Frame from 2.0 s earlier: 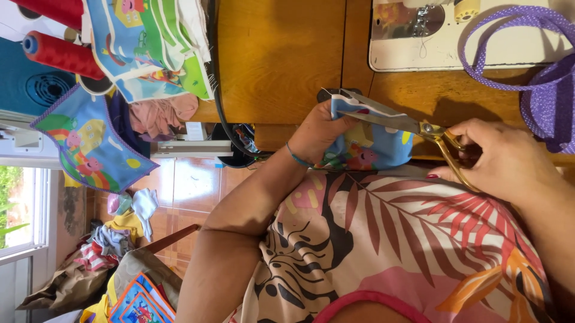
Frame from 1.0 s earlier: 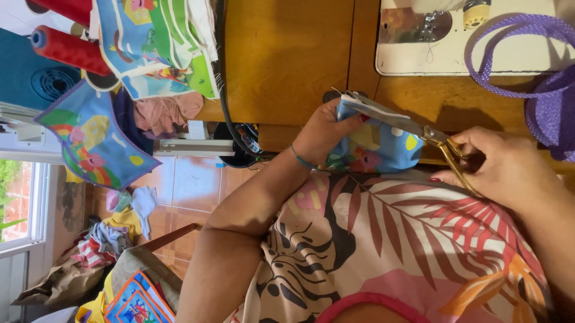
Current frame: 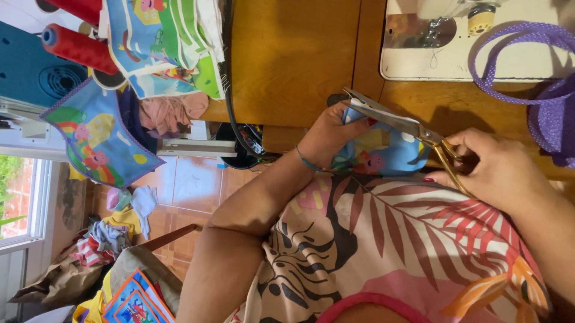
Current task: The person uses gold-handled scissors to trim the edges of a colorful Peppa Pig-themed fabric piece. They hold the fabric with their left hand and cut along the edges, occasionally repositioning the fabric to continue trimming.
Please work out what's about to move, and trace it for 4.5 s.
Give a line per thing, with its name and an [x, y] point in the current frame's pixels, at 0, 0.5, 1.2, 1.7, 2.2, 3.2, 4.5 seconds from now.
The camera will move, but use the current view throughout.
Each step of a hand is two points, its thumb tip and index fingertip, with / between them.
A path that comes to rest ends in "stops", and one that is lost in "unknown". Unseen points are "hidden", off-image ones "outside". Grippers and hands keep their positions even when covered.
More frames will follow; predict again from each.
left hand: [372, 121]/[375, 115] [363, 117]/[368, 113] [364, 116]/[367, 112] [368, 117]/[370, 114] [362, 113]/[366, 109] [366, 115]/[365, 111] [361, 104]/[373, 106]

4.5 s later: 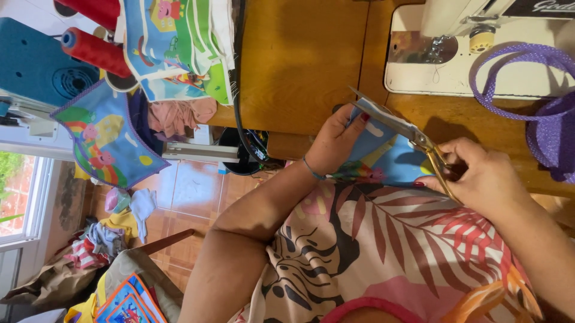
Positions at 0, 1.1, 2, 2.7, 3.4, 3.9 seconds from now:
gold-handled scissors: [420, 139] [416, 136] [416, 137] [416, 136] [452, 123] [450, 132]
blue Peppa Pig fabric piece: [379, 153] [378, 154] [381, 155] [381, 155] [355, 135] hidden
left hand: [365, 115]/[376, 117] [368, 117]/[384, 113] [370, 120]/[385, 112] [371, 122]/[387, 112] [331, 83]/[335, 86] unknown
right hand: [425, 187]/[441, 155] [420, 185]/[438, 151] [419, 184]/[438, 152] [419, 184]/[438, 152] [445, 166]/[465, 145] [449, 175]/[468, 151]

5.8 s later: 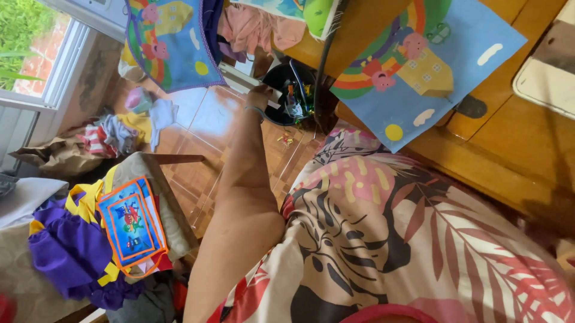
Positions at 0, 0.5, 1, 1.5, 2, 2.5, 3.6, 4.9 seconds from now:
gold-handled scissors: hidden hidden outside outside [571, 213] outside outside [571, 219]
blue Peppa Pig fabric piece: [424, 68] [422, 66] [420, 58] [436, 57] [445, 68] [454, 51] [470, 110] [478, 117]
left hand: [274, 83]/[268, 80] [379, 96]/[388, 87] [449, 74]/[452, 35] [416, 68]/[422, 38] [345, 29]/outside [394, 31]/outside [458, 150]/[502, 108] [454, 166]/[511, 128]

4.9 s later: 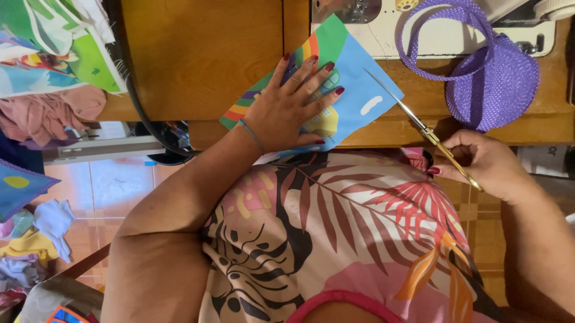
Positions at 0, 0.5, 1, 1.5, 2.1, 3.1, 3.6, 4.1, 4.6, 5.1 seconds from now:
gold-handled scissors: [428, 134] [426, 134] [425, 138] [425, 139] [425, 142] [423, 145] [412, 140] [410, 136] [403, 132] [401, 132]
blue Peppa Pig fabric piece: [314, 94] [322, 98] [320, 104] [324, 105] [335, 121] [342, 128] [337, 130] stops
left hand: [323, 143]/[341, 92] [322, 69]/[308, 44] [324, 69]/[314, 61] [311, 68]/[327, 65] [348, 85]/[346, 96] [365, 127]/[366, 124] [360, 129]/[361, 125] [360, 121]/[359, 122] [359, 120]/[358, 120] [355, 114]/[353, 115]
right hand: [436, 173]/[440, 153] [435, 174]/[442, 158] [433, 176]/[438, 157] [433, 179]/[442, 154] [431, 186]/[445, 153] [429, 187]/[444, 153] [419, 187]/[434, 147] [415, 183]/[434, 147] [409, 180]/[427, 143] [408, 178]/[426, 142]

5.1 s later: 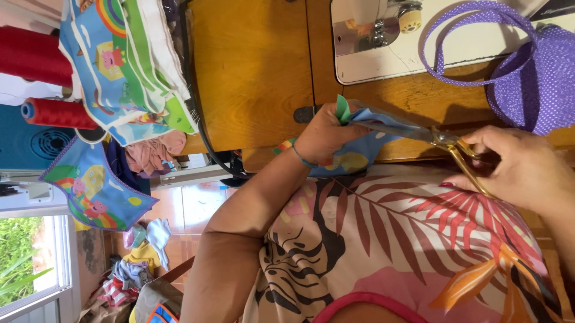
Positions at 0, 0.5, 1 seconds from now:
left hand: [373, 127]/[371, 128] [365, 121]/[362, 124] [360, 121]/[361, 122]

